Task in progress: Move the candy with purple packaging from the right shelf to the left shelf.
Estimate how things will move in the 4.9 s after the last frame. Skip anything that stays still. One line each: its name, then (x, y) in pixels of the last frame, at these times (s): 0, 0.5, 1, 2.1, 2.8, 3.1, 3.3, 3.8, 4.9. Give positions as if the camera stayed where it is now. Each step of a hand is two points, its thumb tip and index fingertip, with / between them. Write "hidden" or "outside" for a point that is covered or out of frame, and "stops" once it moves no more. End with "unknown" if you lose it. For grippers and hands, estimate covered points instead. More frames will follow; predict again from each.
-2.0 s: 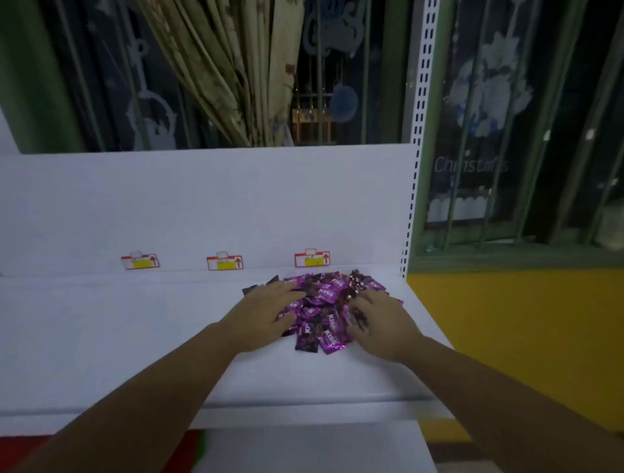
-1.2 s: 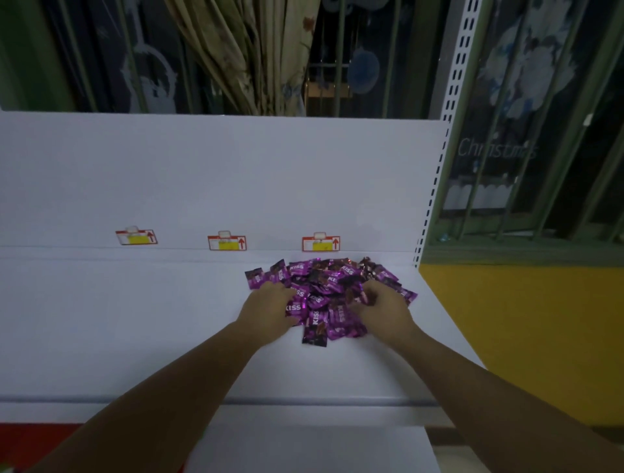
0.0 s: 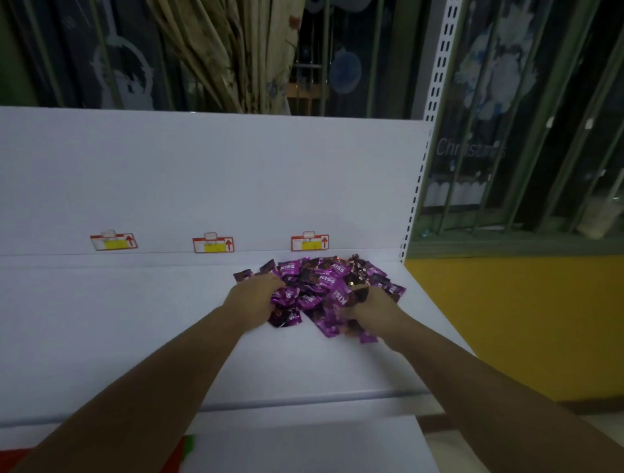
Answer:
bunch of purple candy packets: (280, 295) (265, 277) (260, 284) (236, 281) outside outside outside outside outside
bunch of purple candy packets: (353, 300) (367, 300) (338, 299) (324, 291) (42, 391) outside outside outside outside
left hand: (274, 299)/(286, 282) (274, 286)/(269, 277) (269, 287)/(270, 294) (250, 286)/(237, 289) outside outside outside outside outside
right hand: (339, 313)/(337, 309) (356, 289)/(361, 296) (321, 306)/(339, 306) (313, 305)/(318, 305) (57, 410)/(58, 402) outside outside outside outside

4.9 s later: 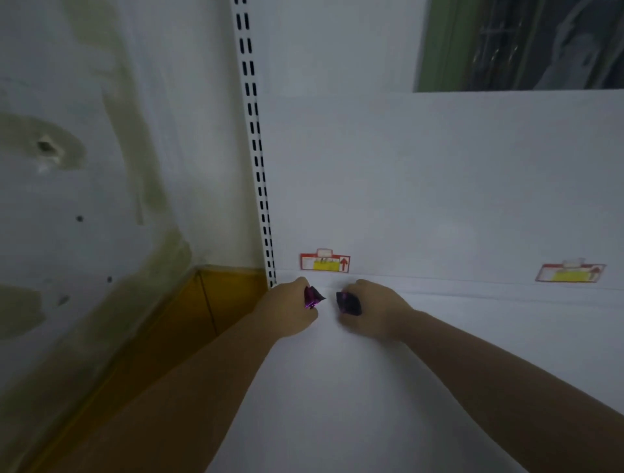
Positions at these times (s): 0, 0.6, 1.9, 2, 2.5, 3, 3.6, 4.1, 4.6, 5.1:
bunch of purple candy packets: (312, 296) (318, 308) stops
left hand: (315, 306)/(310, 294) (357, 318)/(357, 279) outside outside outside outside outside outside outside outside
right hand: (340, 316)/(348, 307) (380, 351)/(381, 304) outside outside outside outside outside outside outside outside

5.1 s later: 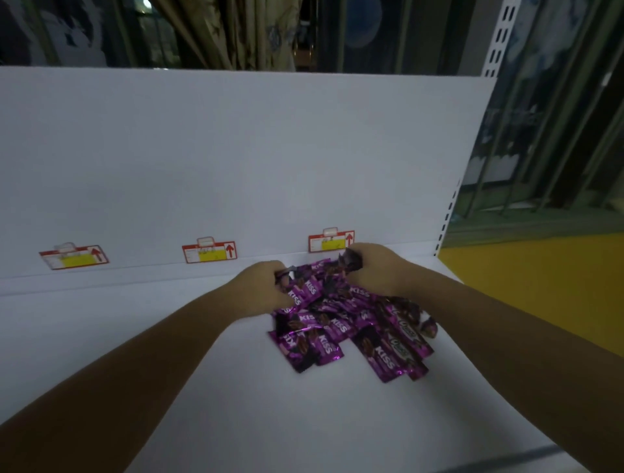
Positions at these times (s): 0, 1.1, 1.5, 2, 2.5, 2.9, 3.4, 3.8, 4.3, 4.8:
bunch of purple candy packets: (284, 279) (250, 302) (120, 365) outside hidden outside outside outside outside outside
bunch of purple candy packets: (351, 260) (308, 268) (193, 336) outside outside outside outside outside outside outside
left hand: (296, 304)/(289, 290) (255, 323)/(252, 305) (109, 382)/(113, 369) outside outside outside outside outside outside outside
right hand: (339, 274)/(343, 274) (302, 287)/(309, 280) (205, 345)/(201, 333) outside outside outside outside outside outside outside

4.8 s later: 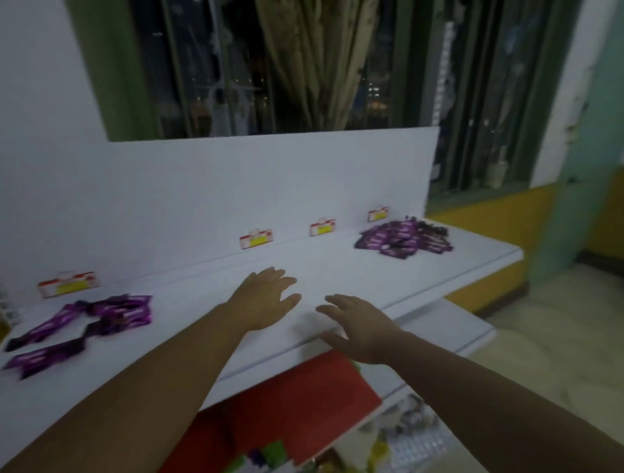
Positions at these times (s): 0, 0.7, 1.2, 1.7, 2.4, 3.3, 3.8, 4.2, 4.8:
bunch of purple candy packets: hidden hidden hidden hidden (368, 242) (368, 242) (395, 246) (393, 255) (378, 243)
bunch of purple candy packets: hidden hidden hidden (406, 227) (391, 211) (391, 212) (401, 236) (404, 236) (400, 213)
left hand: (299, 292)/(296, 274) (401, 241)/(400, 230) (407, 238)/(402, 232) (389, 249)/(386, 242) (367, 246)/(368, 243) (367, 242)/(368, 241) (398, 251)/(399, 242) (401, 261)/(391, 253) (383, 250)/(380, 247)
right hand: (321, 331)/(316, 301) (425, 267)/(418, 250) (435, 247)/(426, 237) (404, 228)/(407, 231) (391, 215)/(389, 216) (390, 215)/(385, 217) (401, 245)/(409, 240) (400, 243)/(408, 239) (402, 223)/(403, 223)

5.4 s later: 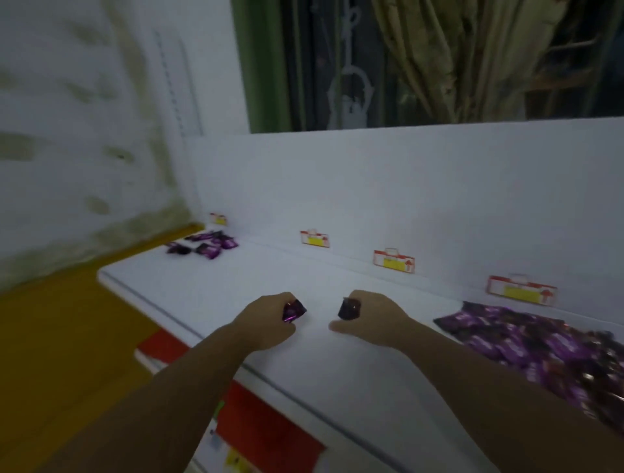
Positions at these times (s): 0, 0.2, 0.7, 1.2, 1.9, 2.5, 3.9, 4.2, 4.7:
bunch of purple candy packets: (293, 310) (245, 308) (96, 315) (104, 289) (157, 253) (160, 244) hidden hidden hidden
bunch of purple candy packets: (349, 308) (297, 321) (178, 310) (169, 270) (189, 257) (183, 254) hidden hidden hidden
left hand: (290, 322)/(298, 308) (248, 319)/(251, 303) (109, 322)/(110, 311) (118, 292)/(124, 284) (172, 263)/(179, 253) (181, 255)/(197, 244) (351, 326)/(380, 313) (410, 342)/(435, 333) (474, 365)/(490, 360)
right hand: (332, 323)/(349, 316) (298, 333)/(302, 324) (163, 317)/(170, 309) (144, 279)/(164, 270) (171, 263)/(193, 247) (188, 259)/(204, 250) (341, 382)/(372, 359) (432, 402)/(458, 375) (557, 375)/(548, 356)

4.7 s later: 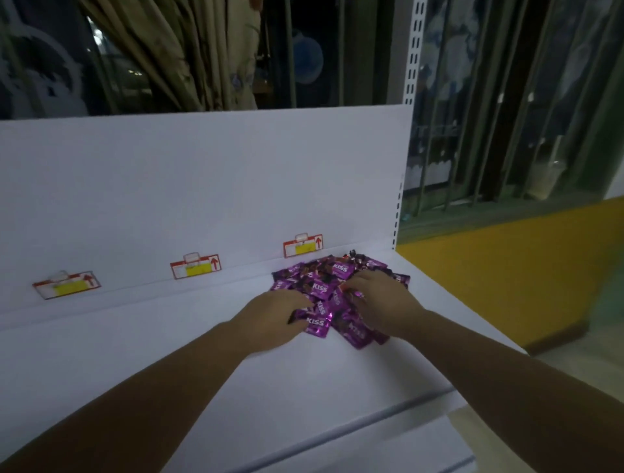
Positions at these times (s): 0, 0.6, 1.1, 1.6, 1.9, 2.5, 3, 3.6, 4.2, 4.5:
bunch of purple candy packets: (308, 320) (282, 291) (271, 284) (255, 269) (295, 260) (288, 268) (279, 278) (180, 333) outside hidden
bunch of purple candy packets: hidden (311, 274) (305, 278) (291, 259) (335, 239) (326, 259) (328, 226) (239, 300) outside outside
left hand: (308, 317)/(313, 306) (277, 300)/(271, 294) (281, 292)/(270, 289) (267, 279)/(263, 274) (311, 263)/(299, 269) (295, 279)/(293, 270) (284, 283)/(284, 280) (176, 347)/(176, 341) outside unknown
right hand: (351, 290)/(341, 282) (313, 281)/(309, 277) (296, 283)/(301, 288) (298, 260)/(301, 269) (334, 250)/(330, 246) (325, 268)/(336, 265) (329, 230)/(328, 237) (249, 306)/(246, 302) outside outside

